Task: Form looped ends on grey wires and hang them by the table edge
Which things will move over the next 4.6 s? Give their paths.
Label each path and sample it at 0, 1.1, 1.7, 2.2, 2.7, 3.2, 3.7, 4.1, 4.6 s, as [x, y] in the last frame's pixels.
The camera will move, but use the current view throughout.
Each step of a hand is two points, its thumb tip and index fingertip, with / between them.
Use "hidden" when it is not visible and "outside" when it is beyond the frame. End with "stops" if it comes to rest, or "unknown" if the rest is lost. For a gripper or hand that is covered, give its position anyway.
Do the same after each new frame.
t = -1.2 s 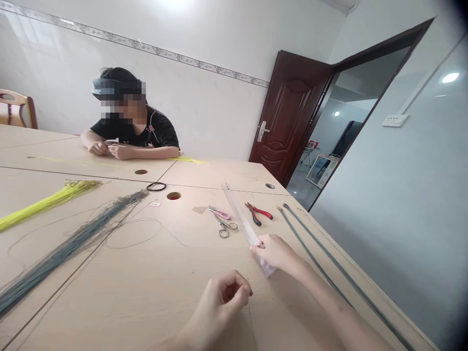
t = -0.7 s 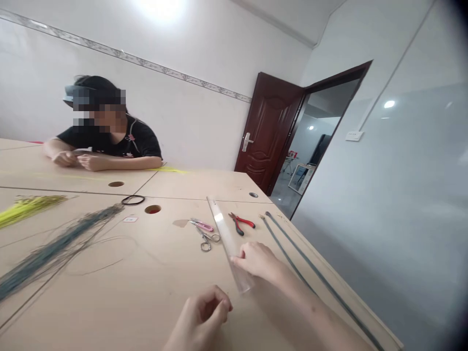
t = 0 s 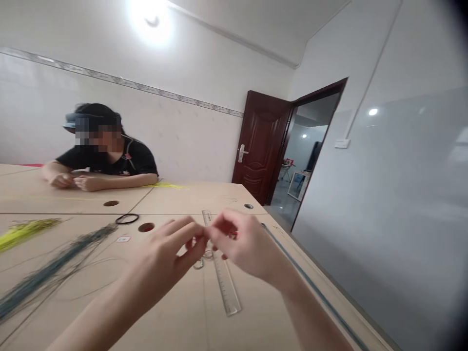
thin grey wire: [206, 230] [225, 236] [224, 248] [228, 250] [232, 255] stops
left hand: [200, 237]/[198, 250] [219, 235]/[220, 251] [221, 241]/[215, 264] [219, 249]/[220, 265] [221, 257]/[224, 269] [217, 260]/[224, 271] [214, 261]/[221, 273] stops
right hand: [208, 231]/[210, 241] [234, 232]/[227, 239] [229, 252]/[225, 255] [231, 241]/[232, 265] [230, 242]/[244, 273] [229, 245]/[249, 277] stops

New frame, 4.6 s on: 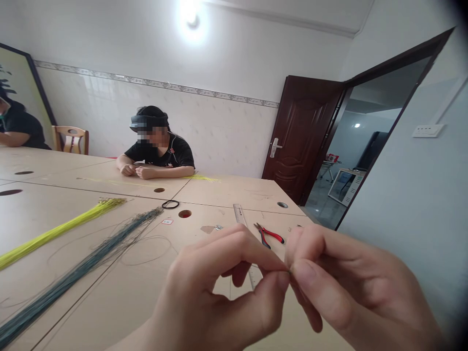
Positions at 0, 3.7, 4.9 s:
left hand: [262, 268]/[276, 289] [261, 273]/[274, 293] [256, 281]/[271, 299]

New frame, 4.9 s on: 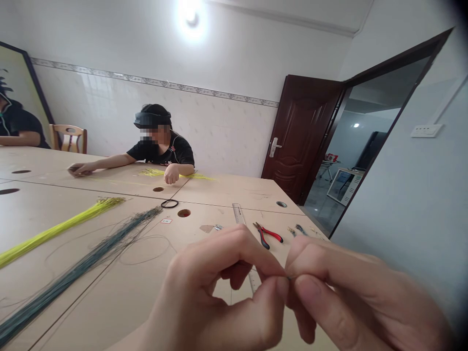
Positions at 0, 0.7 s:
right hand: [291, 271]/[310, 318] [286, 281]/[306, 311]

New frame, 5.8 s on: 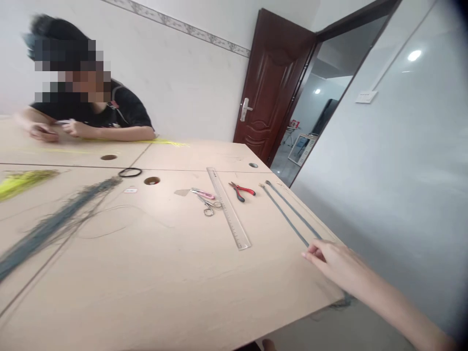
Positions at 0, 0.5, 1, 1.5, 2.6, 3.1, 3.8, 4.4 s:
thin grey wire: hidden hidden [162, 230] [162, 230] [206, 249] [207, 247] [189, 253] [177, 254]
right hand: [308, 252]/[315, 262] [210, 225]/[209, 226] [214, 228]/[212, 232] [189, 284]/[177, 261] [213, 259]/[210, 265] [213, 251]/[204, 248] [192, 252]/[189, 254] [112, 239]/[117, 232]

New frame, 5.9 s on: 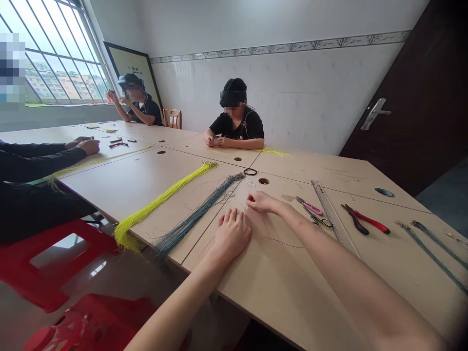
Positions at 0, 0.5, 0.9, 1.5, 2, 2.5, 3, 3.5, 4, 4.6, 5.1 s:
thin grey wire: [276, 241] [298, 245] [342, 251] [364, 268] [354, 267] [354, 269] [356, 272] [371, 276] [377, 280] [388, 287] [389, 286]
left hand: [249, 227]/[245, 215] [239, 217]/[231, 203] [318, 220]/[322, 224] [350, 244]/[352, 247] [342, 245]/[338, 255] [345, 249]/[348, 251] [347, 245]/[344, 255] [354, 249]/[361, 252] [356, 253]/[360, 260] [377, 269]/[375, 273] [370, 261]/[373, 268]
right hand: [244, 205]/[246, 204] [272, 196]/[271, 199] [343, 220]/[334, 212] [362, 246]/[355, 243] [353, 254]/[348, 251] [354, 252]/[348, 254] [351, 251]/[340, 256] [356, 252]/[352, 264] [357, 259]/[357, 264] [371, 276]/[372, 277] [363, 262]/[364, 267]

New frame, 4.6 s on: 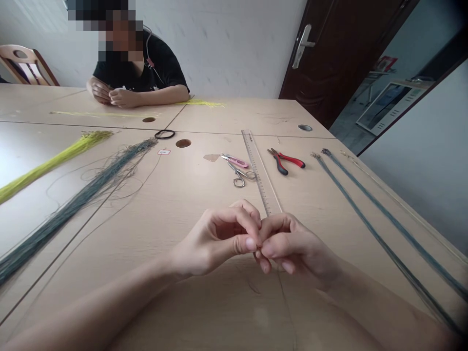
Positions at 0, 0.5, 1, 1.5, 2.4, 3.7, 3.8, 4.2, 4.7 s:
left hand: [263, 245]/[260, 253] [258, 235]/[258, 246] [252, 229]/[256, 237] [251, 231]/[252, 237] [251, 227]/[252, 233] [253, 229]/[257, 236] [253, 230]/[255, 235] [255, 229]/[254, 236] [256, 230]/[252, 238]
right hand: [262, 252]/[260, 256] [256, 232]/[254, 242] [252, 235]/[254, 245] [252, 234]/[254, 246] [252, 237]/[257, 245] [252, 234]/[263, 245] [251, 235]/[264, 247] [254, 239]/[258, 251] [251, 240]/[252, 251]

